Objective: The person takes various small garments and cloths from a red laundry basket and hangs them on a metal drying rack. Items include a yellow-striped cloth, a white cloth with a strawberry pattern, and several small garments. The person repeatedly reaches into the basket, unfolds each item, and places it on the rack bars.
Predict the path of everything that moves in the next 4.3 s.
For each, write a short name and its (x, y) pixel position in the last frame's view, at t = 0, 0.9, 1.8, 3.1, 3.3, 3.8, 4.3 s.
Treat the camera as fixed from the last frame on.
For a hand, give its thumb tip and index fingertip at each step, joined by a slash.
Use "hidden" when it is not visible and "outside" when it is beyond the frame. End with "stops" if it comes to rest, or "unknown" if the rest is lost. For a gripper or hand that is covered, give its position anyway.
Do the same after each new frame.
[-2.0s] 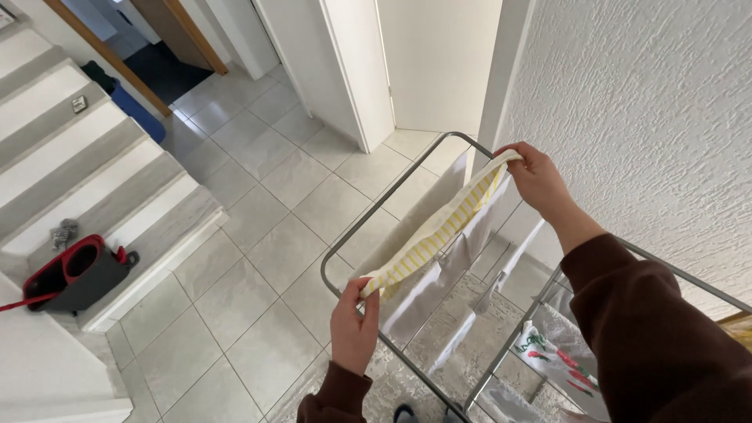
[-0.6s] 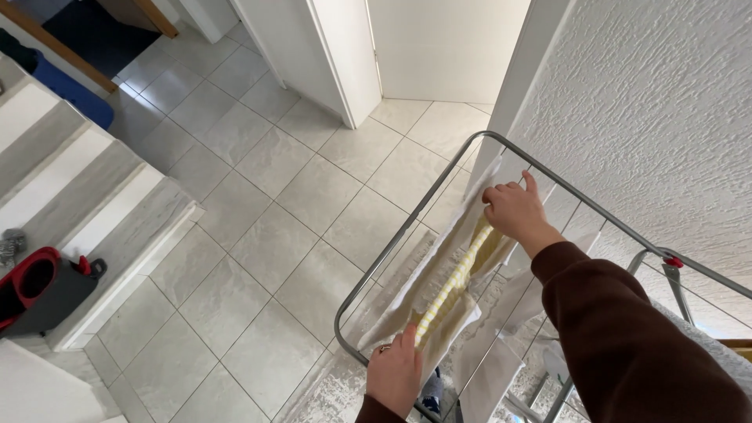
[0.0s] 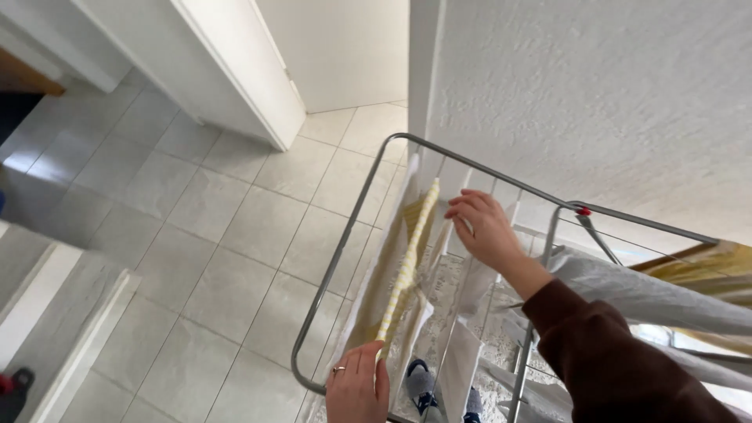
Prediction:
yellow-and-white striped small cloth: (405, 270) (491, 273) hidden hidden hidden hidden hidden
left hand: (381, 362)/(381, 344) outside outside outside outside outside outside
right hand: (453, 218)/(447, 216) outside outside outside outside outside outside

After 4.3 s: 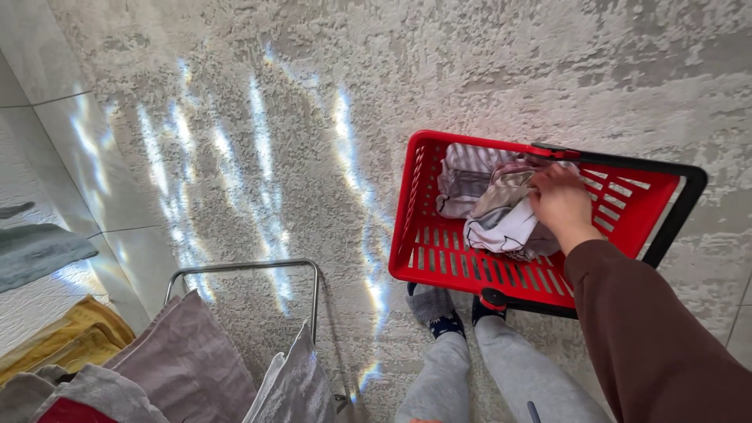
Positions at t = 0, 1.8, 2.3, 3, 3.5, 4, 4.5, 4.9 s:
cream underwear briefs: (511, 188) outside hidden hidden hidden hidden outside outside
left hand: (432, 412)/(438, 414) outside unknown

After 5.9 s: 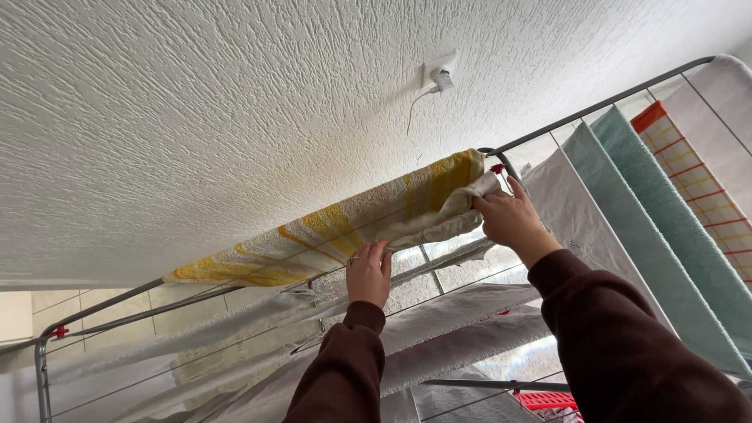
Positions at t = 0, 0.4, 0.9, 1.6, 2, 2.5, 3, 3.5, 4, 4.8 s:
cream underwear briefs: (441, 219) (444, 224) (442, 234) (443, 232) (441, 227) stops
left hand: (389, 255)/(388, 243) (381, 257)/(379, 252) (374, 261)/(374, 258) (380, 261)/(375, 252) (367, 269)/(365, 257) (343, 355)/(353, 348) (346, 383)/(357, 379) (395, 409)/(407, 410) outside outside
right hand: (489, 220)/(476, 204) (503, 209)/(493, 203) (495, 217)/(485, 204) (507, 204)/(507, 202) (507, 208)/(500, 197) (537, 233)/(527, 224) (531, 325)/(521, 311) (591, 394)/(578, 375) outside outside

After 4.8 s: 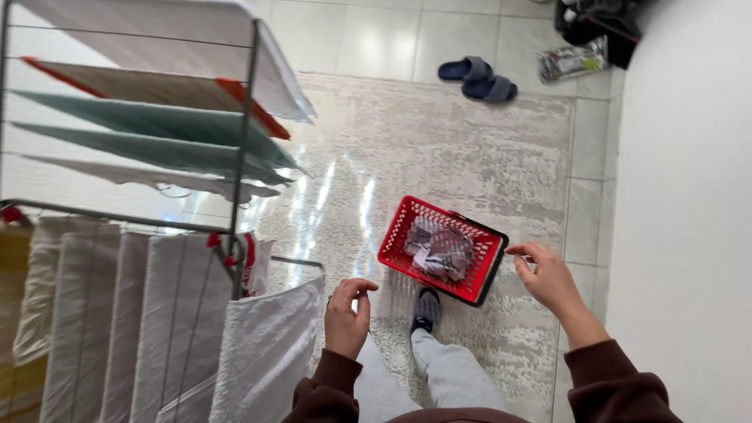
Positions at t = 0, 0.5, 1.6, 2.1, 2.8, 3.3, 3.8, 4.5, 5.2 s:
white underwear with gray trim: (437, 263) (437, 263) (437, 263) (443, 271) (444, 250) (445, 236) (432, 250) (340, 314) (196, 394)
left hand: (361, 295)/(375, 291) (398, 286)/(409, 286) (412, 356)/(417, 359) unknown
right hand: (516, 260)/(505, 255) (519, 272)/(509, 273) (467, 258)/(468, 253) (464, 259)/(467, 254) (456, 267)/(457, 266) (469, 246)/(465, 253) (441, 275)/(443, 277) (343, 280)/(343, 283) (249, 344)/(244, 336)

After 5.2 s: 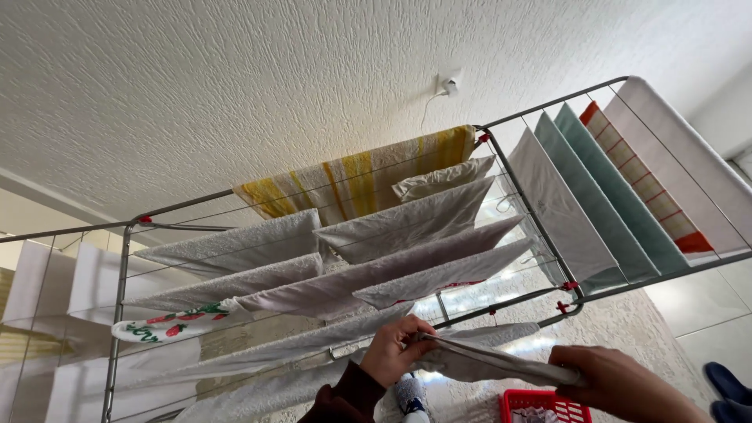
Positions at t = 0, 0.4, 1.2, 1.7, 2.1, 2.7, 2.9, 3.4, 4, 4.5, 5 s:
white underwear with gray trim: (488, 363) (478, 309) (495, 192) (504, 182) (493, 182) (485, 220) (477, 203) (476, 195) (476, 195) (472, 201) (475, 202)
left hand: (435, 343)/(436, 338) (412, 298)/(412, 296) (426, 218)/(427, 212) (439, 204)/(440, 200) (436, 216)/(436, 211) (433, 237)/(434, 236) (435, 225)/(433, 223) (433, 221)/(428, 220) (434, 218)/(429, 220) (432, 207)/(430, 209) (486, 197)/(476, 185)
right hand: (555, 394)/(552, 382) (560, 305)/(555, 289) (557, 172)/(549, 161) (553, 152)/(545, 144) (538, 169)/(529, 162) (517, 203)/(510, 191) (525, 179)/(521, 167) (515, 174)/(514, 165) (514, 173)/(511, 163) (515, 199)/(509, 192) (473, 220)/(470, 208)

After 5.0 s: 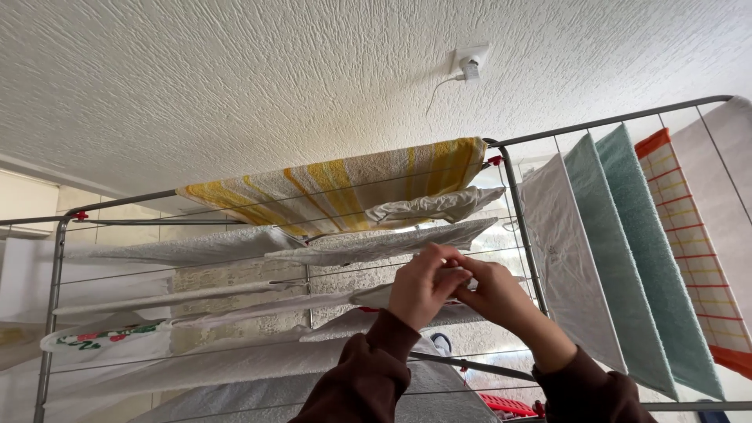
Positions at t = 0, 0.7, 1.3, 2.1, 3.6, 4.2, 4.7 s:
white underwear with gray trim: (452, 282) (460, 258) (477, 243) (486, 253) (464, 264) stops
left hand: (468, 277)/(458, 257) (404, 242)/(409, 226) (459, 259)/(450, 245) (440, 266)/(443, 257) (373, 216)/(359, 211) (376, 216)/(367, 221) (434, 200)/(435, 185)
right hand: (450, 293)/(449, 275) (508, 278)/(514, 269) (517, 251)/(525, 253) (527, 246)/(533, 245) (489, 277)/(478, 269) (497, 262)/(486, 258) (440, 217)/(440, 178)

